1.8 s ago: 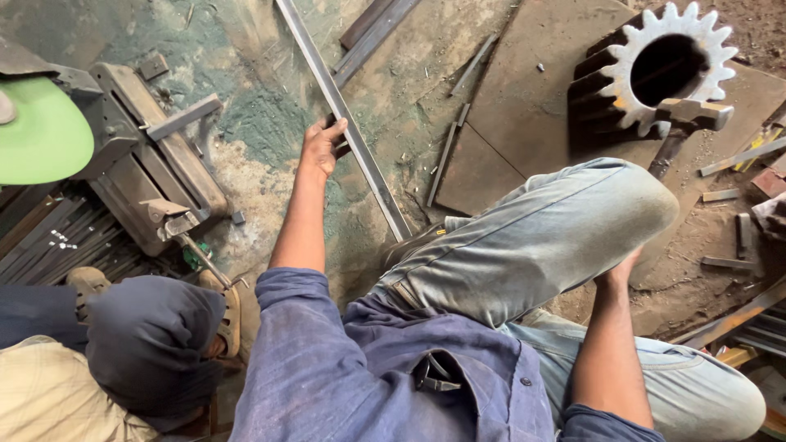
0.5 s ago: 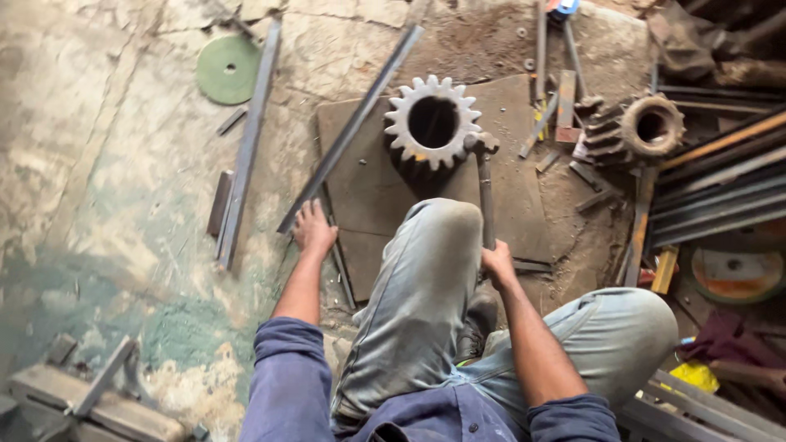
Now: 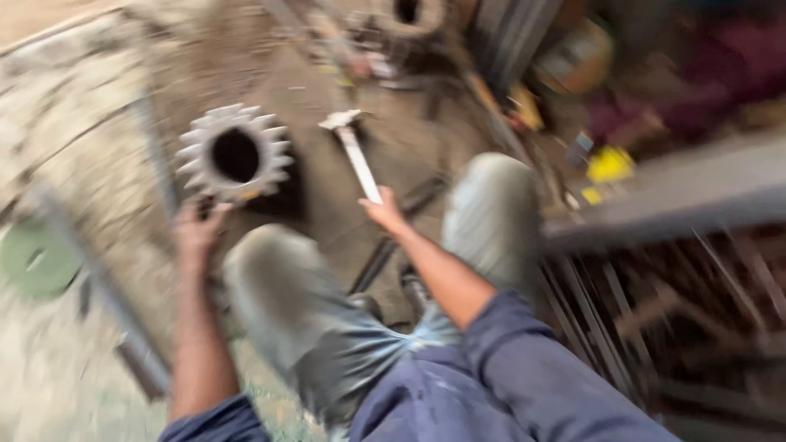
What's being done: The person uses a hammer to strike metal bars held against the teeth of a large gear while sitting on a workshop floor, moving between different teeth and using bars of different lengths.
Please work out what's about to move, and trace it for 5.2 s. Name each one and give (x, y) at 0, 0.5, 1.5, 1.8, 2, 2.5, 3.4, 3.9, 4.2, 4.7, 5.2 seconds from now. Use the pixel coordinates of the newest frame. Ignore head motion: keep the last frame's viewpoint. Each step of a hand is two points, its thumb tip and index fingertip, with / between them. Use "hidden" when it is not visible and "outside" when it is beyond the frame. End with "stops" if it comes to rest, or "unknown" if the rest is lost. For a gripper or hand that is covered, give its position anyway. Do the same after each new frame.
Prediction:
grey steel angle bar: (162, 172) (162, 172) (162, 172) (162, 172) (181, 212) (181, 212) (232, 110) (233, 84) (246, 86) (251, 131) (256, 114)
metal-handled hammer: (359, 162) (360, 155) (354, 184) (366, 139) (347, 135) (341, 142) (349, 146) (345, 144) (357, 147) (375, 152) (387, 29)
left hand: (226, 208)/(210, 198) (279, 195)/(270, 179) (193, 238)/(177, 232) (219, 325)/(190, 334) (236, 327)/(207, 330) (237, 321)/(224, 323) (227, 153)/(262, 136) (216, 119)/(246, 88) (217, 116)/(267, 113) (252, 164)/(270, 176) (267, 202)/(264, 218)
right hand: (356, 196)/(370, 186) (357, 183)/(371, 181) (359, 213)/(370, 202) (387, 147)/(384, 149) (359, 129)/(362, 124) (349, 143)/(353, 134) (365, 152)/(365, 144) (364, 154)/(363, 146) (376, 164)/(374, 148) (382, 165)/(380, 181) (387, 69)/(371, 65)

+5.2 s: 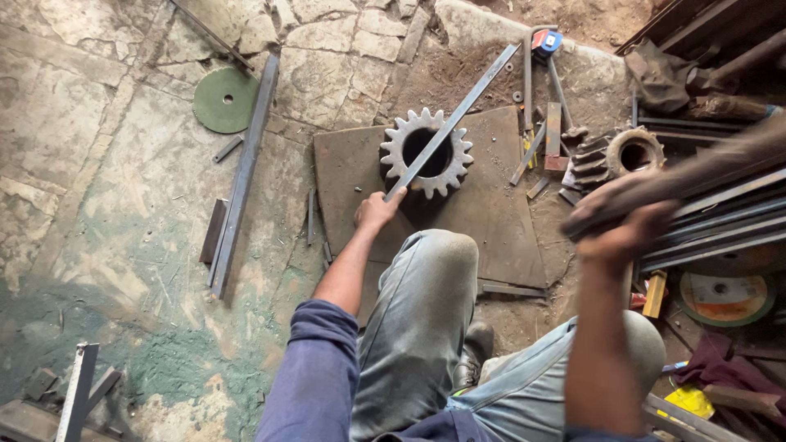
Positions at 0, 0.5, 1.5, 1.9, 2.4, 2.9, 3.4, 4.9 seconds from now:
grey steel angle bar: (450, 125) (449, 119) (426, 130) outside (394, 146) (412, 156) (452, 122) (413, 148)
metal-handled hammer: (688, 178) (493, 158) (469, 194) (474, 202) (467, 199) (472, 202) (476, 222) (472, 202)
left hand: (404, 191)/(385, 198) (406, 192)/(390, 194) (393, 208)/(377, 210) (404, 143)/(409, 149) (393, 220)/(382, 217) (401, 208)/(390, 192) (453, 160)/(475, 157) (396, 221)/(380, 227)
right hand: (668, 204)/(633, 185) (485, 188)/(479, 196) (474, 217)/(479, 218) (478, 222)/(485, 230) (474, 230)/(482, 236) (477, 229)/(484, 232) (476, 245)/(486, 245) (471, 227)/(477, 242)

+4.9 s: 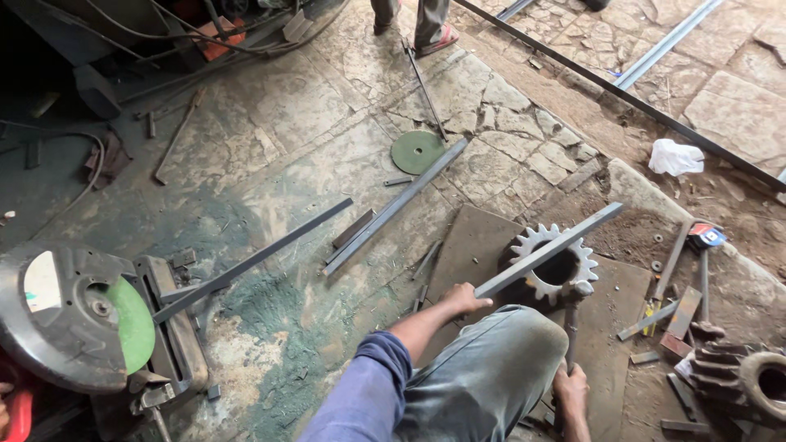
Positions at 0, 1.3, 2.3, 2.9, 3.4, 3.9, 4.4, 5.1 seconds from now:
grey steel angle bar: (544, 254) (613, 240) (498, 270) (551, 255) (611, 234) (612, 238) (543, 252) (503, 289)
metal-handled hammer: (572, 331) hidden (715, 279) (575, 338) (601, 333) (632, 328) (670, 321) (616, 311)
left hand: (492, 305)/(473, 301) (603, 269)/(628, 282) (417, 322)/(402, 313) (517, 281)/(535, 297) (602, 263)/(641, 274) (601, 261)/(628, 301) (478, 312)/(463, 302) (421, 339)/(423, 335)
right hand: (560, 353)/(558, 372) (557, 372)/(560, 370) (642, 290)/(625, 292) (566, 382)/(575, 380) (563, 384)/(563, 388) (559, 385)/(558, 388) (651, 369)/(626, 370) (603, 336)/(586, 353)

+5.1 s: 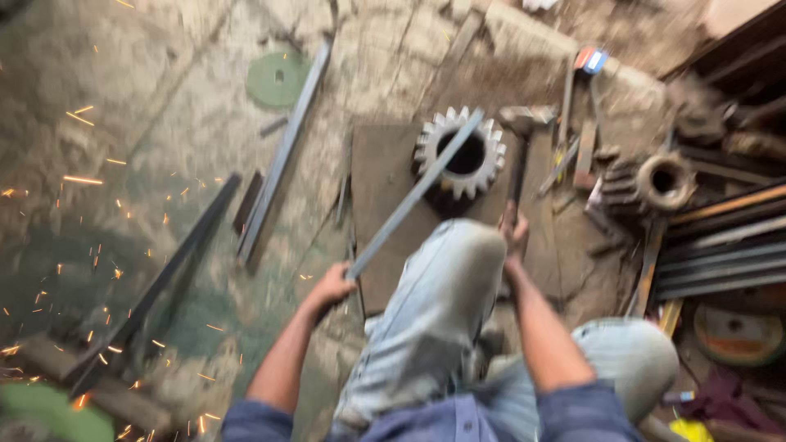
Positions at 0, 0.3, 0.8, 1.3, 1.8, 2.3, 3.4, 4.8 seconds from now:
grey steel angle bar: (415, 194) (438, 167) (503, 118) (489, 122) (456, 161) (436, 158) (490, 115) (455, 138)
metal-handled hammer: (517, 172) (503, 207) (505, 210) (507, 213) (509, 217) outside hidden (486, 202)
left hand: (359, 277)/(359, 272) (415, 225)/(416, 225) (506, 164)/(548, 161) (464, 151)/(515, 156) (406, 231)/(396, 219) (355, 220)/(351, 196) (489, 149)/(522, 148) (428, 191)/(428, 212)
right hand: (512, 200)/(503, 220) (503, 248)/(509, 251) (493, 265)/(494, 263) (491, 265)/(490, 260) (522, 239)/(508, 268) outside/(746, 136) (487, 264)/(489, 267) (497, 245)/(488, 255)

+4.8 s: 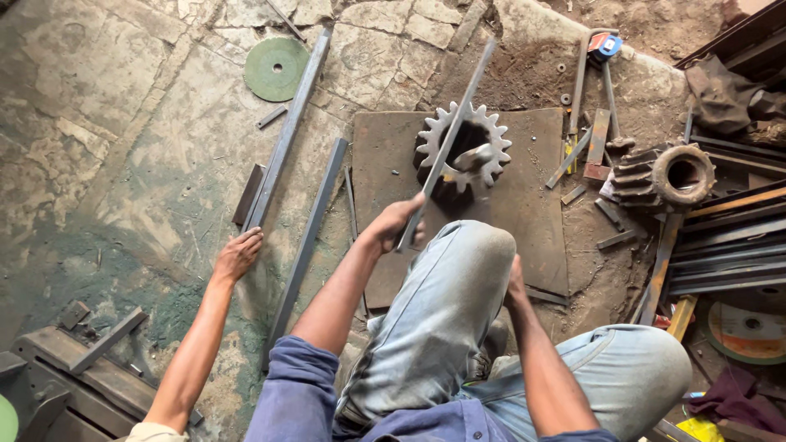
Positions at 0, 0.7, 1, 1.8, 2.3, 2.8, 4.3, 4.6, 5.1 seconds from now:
grey steel angle bar: (451, 138) (475, 94) (457, 110) (489, 94) (451, 151) (409, 187) (487, 84) (449, 135) (452, 128)
metal-handled hammer: (484, 203) (565, 157) (524, 175) (486, 214) (633, 179) (677, 139) (497, 215) (495, 210) (490, 211)
left hand: (422, 192)/(422, 214) (434, 169)/(420, 184) (419, 187)/(411, 214) (479, 102)/(515, 135) (423, 205)/(415, 224) (361, 267)/(350, 275) (487, 109)/(528, 106) (445, 165)/(461, 174) (411, 221)/(399, 201)
right hand: (495, 247)/(486, 256) (512, 179)/(520, 189) (514, 217)/(512, 238) (492, 259)/(492, 259) (585, 223)/(562, 242) (567, 154)/(559, 173) (499, 258)/(497, 260) stops

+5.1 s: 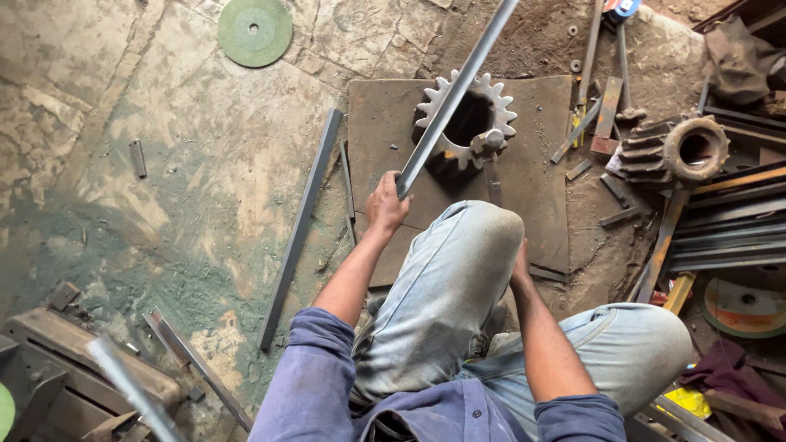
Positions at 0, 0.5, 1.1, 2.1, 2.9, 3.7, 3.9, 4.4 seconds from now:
grey steel angle bar: (457, 96) (464, 99) (488, 81) (478, 83) (479, 100) (492, 104) (491, 106) (488, 99)
metal-handled hammer: (494, 187) (513, 187) (538, 213) stops
flat metal file: (577, 130) (577, 130) (577, 130) (525, 124) (472, 193) (493, 215) (494, 172) (479, 193)
left hand: (411, 197)/(398, 175) (414, 194)/(400, 178) (413, 185)/(404, 167) (420, 170)/(411, 176) (464, 204)/(461, 195) (481, 197)/(476, 198) (481, 211)/(476, 205) (456, 199)/(453, 194)
right hand: (498, 235)/(494, 234) (510, 228)/(495, 235) (581, 146)/(600, 142) (520, 167)/(517, 159) (478, 251)/(483, 219) (492, 257)/(497, 225) (492, 229)/(495, 198) (498, 244)/(487, 212)

